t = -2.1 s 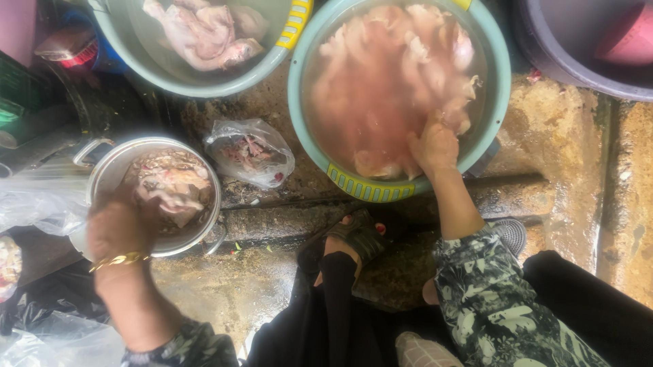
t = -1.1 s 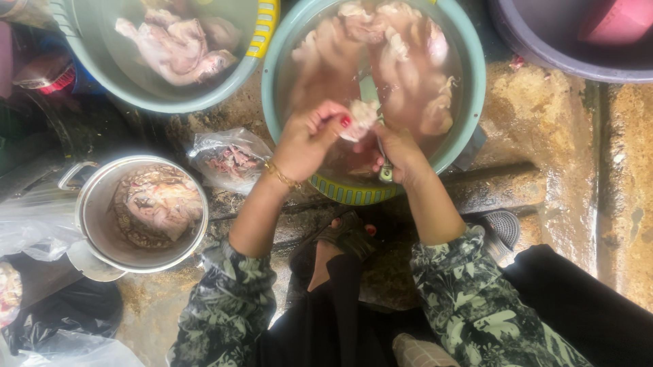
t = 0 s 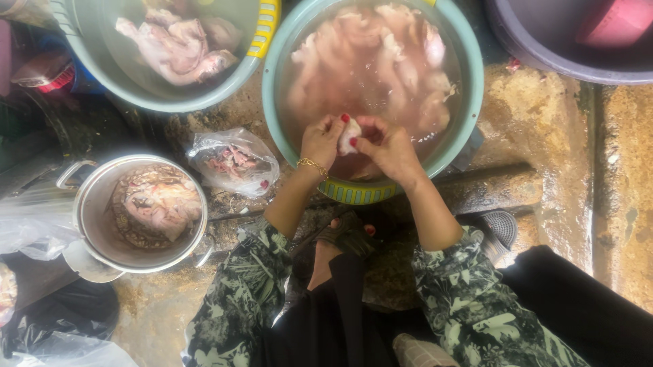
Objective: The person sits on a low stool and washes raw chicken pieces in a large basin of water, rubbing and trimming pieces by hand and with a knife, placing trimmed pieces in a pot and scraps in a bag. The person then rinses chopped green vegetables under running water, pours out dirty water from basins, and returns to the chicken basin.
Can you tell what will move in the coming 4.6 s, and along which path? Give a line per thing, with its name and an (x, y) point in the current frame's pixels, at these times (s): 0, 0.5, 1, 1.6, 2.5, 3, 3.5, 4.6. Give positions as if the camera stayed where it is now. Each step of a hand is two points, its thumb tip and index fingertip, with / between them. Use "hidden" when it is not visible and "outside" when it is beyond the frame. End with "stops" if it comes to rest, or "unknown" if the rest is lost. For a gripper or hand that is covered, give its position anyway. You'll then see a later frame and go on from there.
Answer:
small raw chicken piece with skin: (349, 136) (352, 141) (358, 135) (362, 134) (369, 144) (354, 140) (349, 136) (345, 130)
left hand: (345, 113)/(349, 127) (353, 105)/(349, 128) (344, 112)/(333, 107) (359, 146)/(355, 142) (361, 150)/(360, 141) (348, 139)/(344, 128) (346, 138)/(342, 133) (343, 115)/(343, 128)
right hand: (354, 143)/(355, 123) (352, 145)/(351, 144) (363, 130)/(359, 130) (360, 134)/(368, 137) (378, 129)/(378, 126) (361, 133)/(361, 127) (355, 141)/(355, 143) (356, 138)/(348, 132)

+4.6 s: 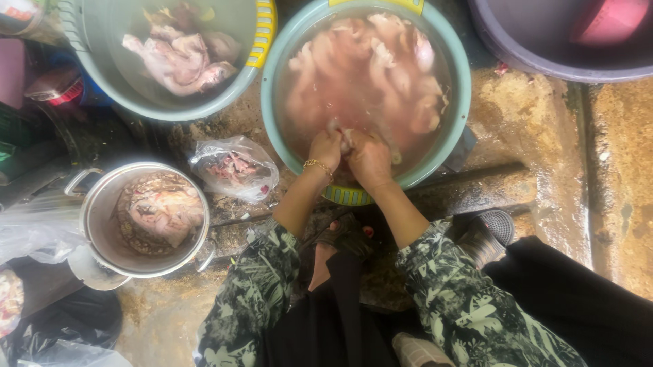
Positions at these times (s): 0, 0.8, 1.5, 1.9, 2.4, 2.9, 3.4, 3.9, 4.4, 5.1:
small raw chicken piece with skin: (342, 138) (336, 143) (360, 138) (358, 142) (352, 140) (358, 142) (369, 133) (362, 134) (357, 133) (355, 136)
strip of pink chicken meat: hidden (320, 144) (205, 108) hidden hidden hidden hidden hidden hidden hidden
left hand: (339, 123)/(340, 135) (302, 82)/(313, 87) (176, 73)/(182, 70) (328, 133)/(337, 120) (342, 148)/(344, 144) (335, 126)/(331, 129) (365, 145)/(366, 126) (352, 146)/(358, 149) (339, 135)/(341, 135) (346, 137)/(346, 120)
right hand: (352, 145)/(344, 139) (348, 161)/(338, 152) (355, 148)/(354, 138) (356, 151)/(350, 138) (351, 147)/(346, 141) (361, 138)/(354, 133) (380, 130)/(363, 123) (368, 131)/(369, 120) (358, 133)/(359, 127) (362, 131)/(361, 125)

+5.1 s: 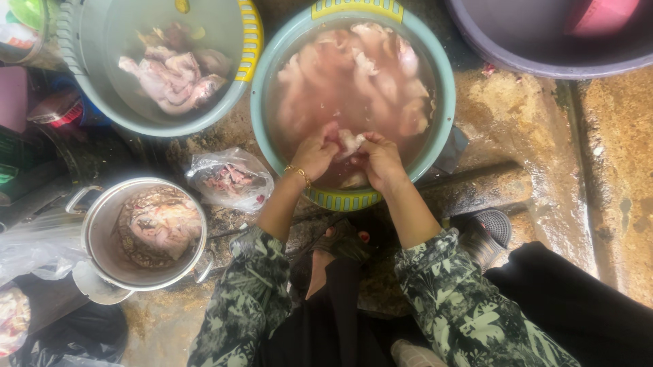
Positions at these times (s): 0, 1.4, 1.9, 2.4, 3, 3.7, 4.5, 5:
small raw chicken piece with skin: (350, 143) (353, 143) (343, 139) (355, 140) (350, 150) (362, 136) (372, 133) (355, 139)
left hand: (341, 145)/(340, 128) (343, 144)/(345, 135) (328, 119)/(337, 123) (357, 142)/(356, 135) (361, 133)/(366, 132) (349, 134)/(353, 118) (364, 152)/(358, 142) (343, 143)/(357, 126)
right hand: (356, 138)/(356, 132) (356, 150)/(357, 128) (356, 138)/(353, 130) (363, 139)/(357, 132) (362, 152)/(356, 123) (372, 131)/(366, 132) (395, 116)/(387, 118) (363, 153)/(354, 126)

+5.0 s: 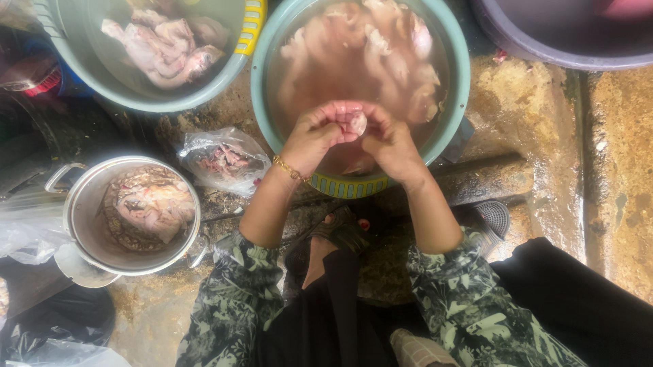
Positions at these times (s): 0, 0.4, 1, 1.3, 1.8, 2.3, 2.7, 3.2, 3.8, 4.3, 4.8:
small raw chicken piece with skin: (356, 123) (360, 132) (351, 132) (349, 134) (342, 116) (358, 129) (363, 129) (356, 127) (348, 127) (344, 124) (287, 107)
left hand: (343, 126)/(358, 109) (352, 128)/(355, 111) (344, 126)/(342, 122) (343, 126)/(342, 122) (331, 109)/(340, 112) (233, 118)/(225, 113) (214, 159)/(220, 149) (275, 142)/(275, 130) (343, 124)/(350, 119) (334, 113)/(342, 115) (271, 79)/(278, 78)
right hand: (363, 138)/(355, 109) (374, 118)/(357, 119) (358, 128)/(346, 119) (354, 134)/(348, 134) (355, 128)/(351, 131) (374, 131)/(359, 121) (370, 137)/(368, 124) (362, 139)/(355, 125) (357, 135)/(350, 109) (352, 132)/(351, 136) (368, 129)/(359, 112)

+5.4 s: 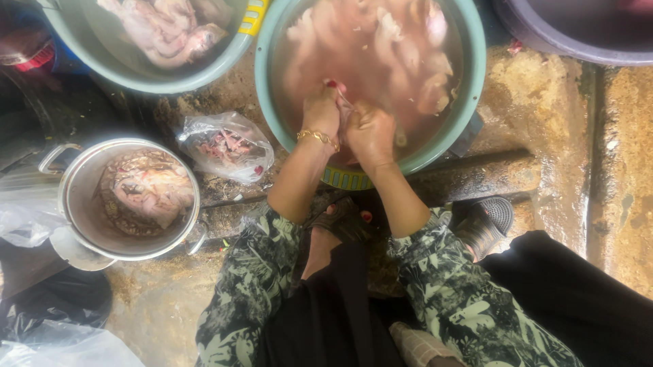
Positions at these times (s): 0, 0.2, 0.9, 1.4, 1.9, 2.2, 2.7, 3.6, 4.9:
small raw chicken piece with skin: (344, 106) (340, 114) (355, 127) (363, 124) (349, 121) (358, 117) (364, 110) (359, 117) hidden
left hand: (330, 79)/(339, 82) (271, 62)/(276, 60) (218, 132)/(213, 124) (353, 118)/(354, 105) (338, 115)/(344, 111) (340, 120)/(346, 111) (344, 119)/(354, 115) (358, 101)/(354, 101) (376, 160)/(373, 148)
right hand: (357, 110)/(351, 113) (375, 115)/(367, 119) (374, 111)/(364, 112) (372, 108)/(373, 93) (357, 116)/(353, 107) (368, 108)/(359, 105) (380, 103)/(373, 98) (362, 120)/(362, 107) (391, 111)/(407, 106)

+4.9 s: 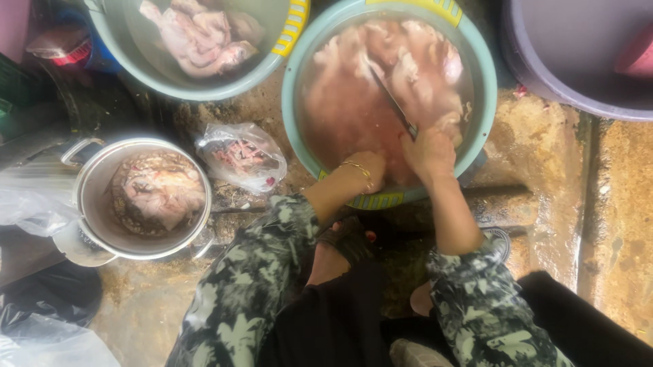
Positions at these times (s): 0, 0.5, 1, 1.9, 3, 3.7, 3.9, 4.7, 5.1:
kitchen knife: (395, 103) (403, 105) (409, 101) (369, 152) (360, 153) (374, 160) (368, 161) (368, 165) (341, 142)
small raw chicken piece with skin: hidden (385, 132) (389, 117) (340, 125) (349, 130) (349, 131) (349, 131) (342, 135) (341, 132)
left hand: (383, 180)/(380, 168) (387, 142)/(387, 118) (391, 131)/(388, 125) (340, 136)/(339, 133) (339, 139)/(342, 139) (348, 145)/(335, 140) (341, 145)/(335, 147) (343, 152)/(339, 152) (335, 144)/(342, 148)
right hand: (401, 134)/(417, 131) (393, 149)/(396, 134) (387, 143)/(390, 141) (385, 172)/(396, 174) (375, 178)/(386, 181) (397, 192)/(405, 189) (408, 193)/(407, 188) (394, 195)/(399, 193) (374, 173)/(374, 159)

